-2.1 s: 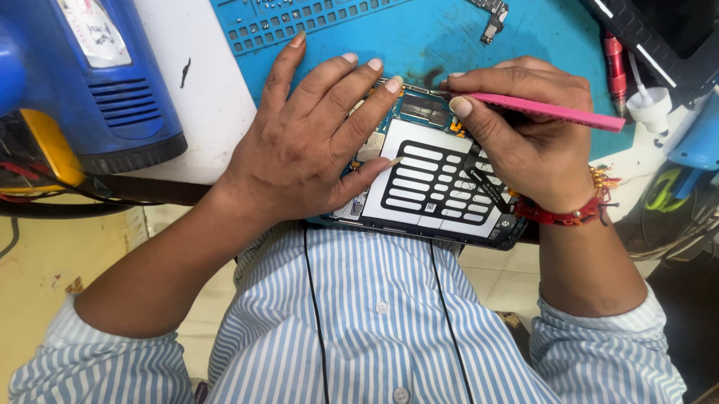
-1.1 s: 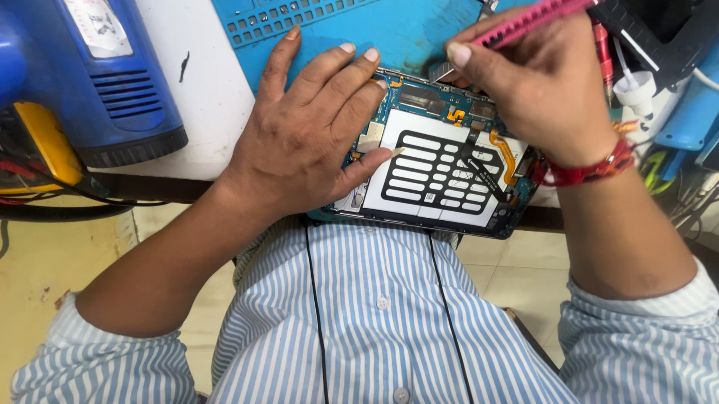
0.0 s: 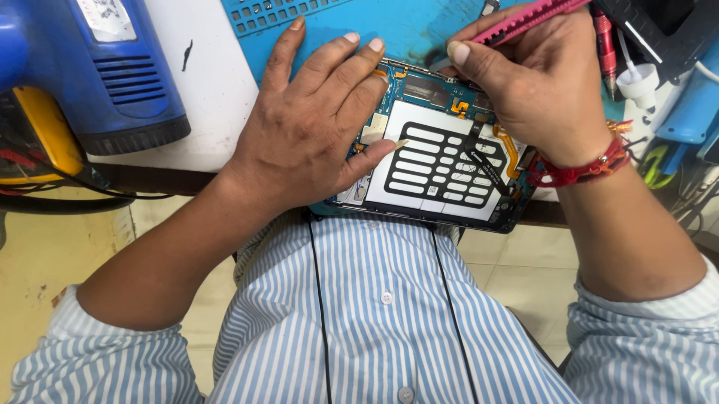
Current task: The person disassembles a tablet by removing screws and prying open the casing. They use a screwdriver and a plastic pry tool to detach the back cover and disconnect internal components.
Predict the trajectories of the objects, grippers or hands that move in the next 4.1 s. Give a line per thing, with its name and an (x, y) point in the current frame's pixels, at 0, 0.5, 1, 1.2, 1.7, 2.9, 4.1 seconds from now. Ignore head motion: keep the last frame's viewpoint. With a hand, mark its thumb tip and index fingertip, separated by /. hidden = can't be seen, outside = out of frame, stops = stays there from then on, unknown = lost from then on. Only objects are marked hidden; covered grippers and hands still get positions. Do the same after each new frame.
opened tablet: (429, 154) (428, 157) (428, 154) (431, 153) (428, 154) (421, 158) (451, 167)
pink utility knife: (519, 22) (503, 15) (460, 47) (444, 96) (449, 107) (578, 156) (459, 257)
small flex strip with orange tab: hidden hidden hidden hidden hidden (516, 43) (449, 185)
left hand: (391, 145)/(371, 85) (390, 147)/(369, 87) (387, 148)/(365, 84) (389, 145)/(367, 84) (389, 146)/(369, 86) (386, 143)/(369, 87) (420, 174)/(420, 170)
right hand: (458, 46)/(456, 49) (448, 32)/(449, 38) (458, 80)/(459, 45) (454, 89)/(452, 66) (442, 73)/(471, 83) (550, 76)/(603, 104) (469, 187)/(498, 224)

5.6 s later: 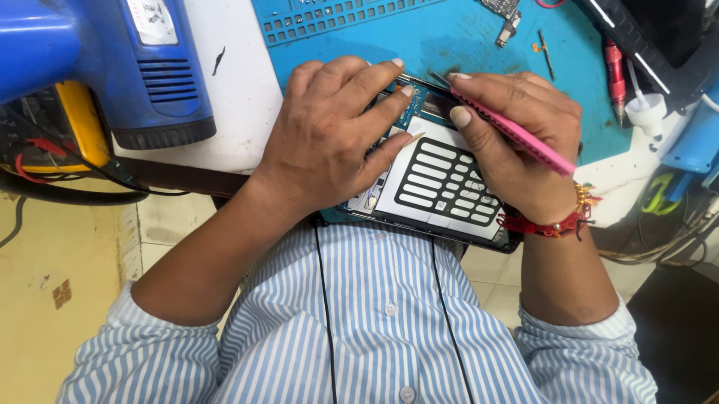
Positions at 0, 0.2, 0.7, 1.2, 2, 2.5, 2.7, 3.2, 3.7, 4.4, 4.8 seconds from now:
pink utility knife: (508, 127) (526, 84) (521, 33) (507, 31) (503, 26) (501, 27) (508, 21) (509, 120) (468, 149) (468, 150) (461, 151)
right hand: (454, 107)/(463, 77) (459, 82)/(467, 64) (467, 56)/(469, 40) (459, 56)/(456, 53) (459, 48)/(457, 50) (456, 50)/(455, 50) (466, 44)/(462, 45) (449, 100)/(453, 83) (438, 114)/(433, 97) (438, 118)/(433, 100) (436, 110)/(431, 94)

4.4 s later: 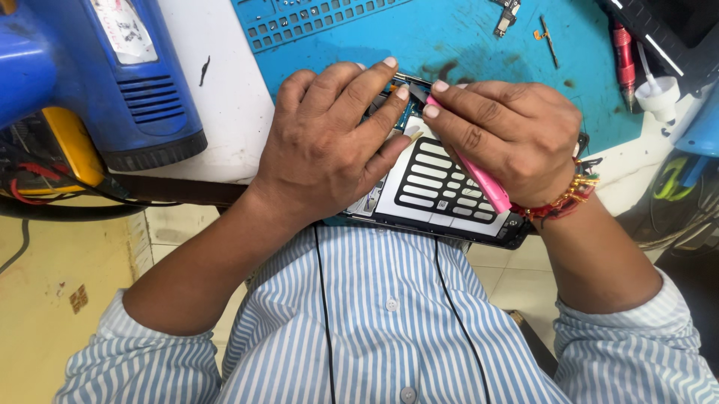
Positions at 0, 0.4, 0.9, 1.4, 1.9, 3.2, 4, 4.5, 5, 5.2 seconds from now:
opened tablet: (443, 165) (442, 166) (444, 174) (448, 173) (442, 189) (432, 186) stops
pink utility knife: (467, 157) (460, 159) (546, 99) (489, 129) (520, 166) (554, 74) (550, 77) (551, 82) (548, 93) (543, 88)
left hand: (402, 139)/(391, 96) (401, 140)/(390, 96) (405, 146)/(397, 97) (408, 179)/(359, 79) (400, 155)/(407, 139) (401, 162)/(397, 148) stops
right hand: (435, 123)/(429, 105) (432, 115)/(427, 100) (473, 86)/(473, 74) (446, 114)/(458, 89) (475, 139)/(486, 94) (447, 122)/(439, 97) (445, 123)/(438, 103) (446, 124)/(439, 106) (439, 135)/(436, 119) (436, 138)/(434, 125)

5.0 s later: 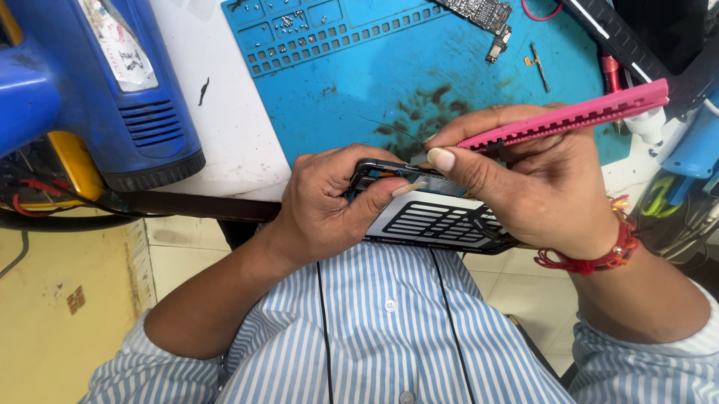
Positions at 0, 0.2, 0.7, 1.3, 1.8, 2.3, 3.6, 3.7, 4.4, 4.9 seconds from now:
opened tablet: (433, 210) (433, 211) (441, 210) (448, 193) (450, 152) (430, 178) (357, 184) (363, 182) (372, 194) (356, 190)
pink utility knife: (550, 123) (545, 119) (563, 86) outside stops
metal spudger: hidden hidden hidden hidden hidden hidden (686, 172) (685, 185) outside outside
left hand: (405, 187)/(401, 172) (405, 187)/(399, 174) (404, 178)/(398, 166) (413, 134)/(419, 126) (465, 125)/(399, 2) (447, 265)/(416, 77) (405, 225)/(424, 214) (407, 218)/(419, 213) (428, 222)/(430, 217) (438, 220)/(431, 212)
right hand: (443, 159)/(439, 143) (439, 162)/(437, 149) (452, 131)/(450, 121) (506, 144)/(487, 132) (551, 140)/(529, 128) (436, 244)/(452, 187) (704, 221)/(708, 204) (694, 240)/(702, 225) (659, 278)/(670, 262) (608, 206)/(657, 206)

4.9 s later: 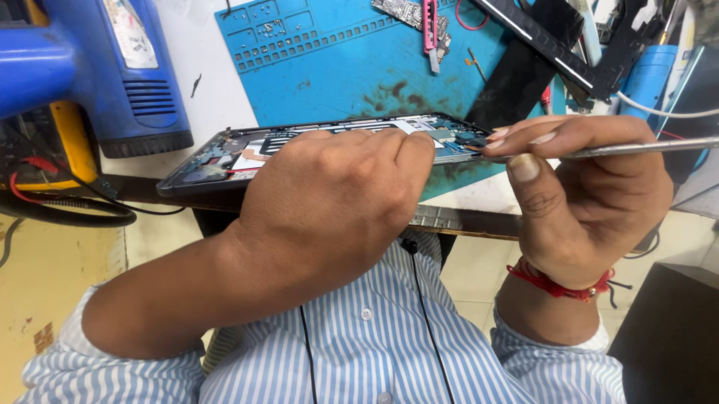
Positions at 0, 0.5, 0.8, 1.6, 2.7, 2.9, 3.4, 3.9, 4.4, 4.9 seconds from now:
metal spudger: (612, 150) (600, 130) (601, 139) (599, 198) (613, 209) (611, 208) (607, 208) (600, 228) (612, 211) (598, 228)
left hand: (397, 172)/(391, 166) (395, 173)/(387, 170) (396, 176)/(385, 173) (393, 181)/(385, 178) stops
right hand: (518, 147)/(549, 142) (511, 142)/(541, 135) (511, 144)/(544, 139) (495, 167)/(522, 164) (506, 189)/(535, 179) (506, 188)/(536, 178) (507, 190)/(538, 177) (499, 181)/(522, 180) (511, 186)/(540, 177) (494, 187)/(515, 185)

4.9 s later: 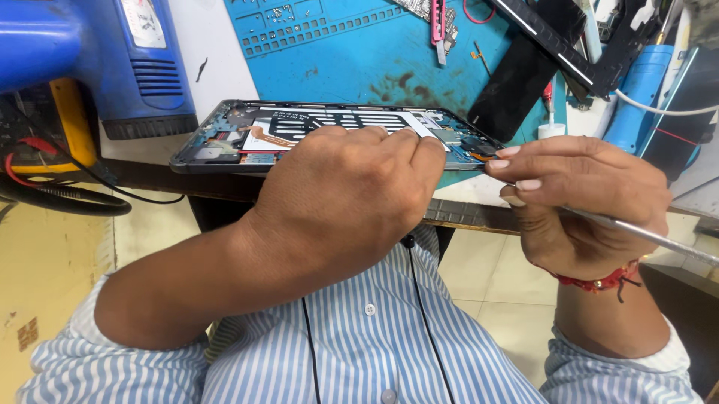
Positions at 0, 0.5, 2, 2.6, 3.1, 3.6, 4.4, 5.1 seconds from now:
opened tablet: (337, 135) (339, 136) (357, 153) (354, 129) (345, 126) (342, 129) (340, 112) (362, 135)
metal spudger: (612, 222) (617, 224) (549, 233) (461, 108) (555, 190) (544, 205) (513, 112) (524, 113)
left hand: (406, 176)/(398, 171) (408, 176)/(399, 172) (418, 207)/(425, 162) (380, 199)/(394, 164) (394, 205)/(395, 164) (396, 206)/(397, 150) (391, 176)/(328, 71) (333, 187)/(289, 120)
right hand: (507, 180)/(528, 178) (513, 186)/(532, 182) (541, 226)/(504, 211) (486, 164)/(468, 158) (508, 189)/(493, 183) (471, 188)/(468, 180) (512, 151)/(526, 162) (426, 135)/(445, 99)

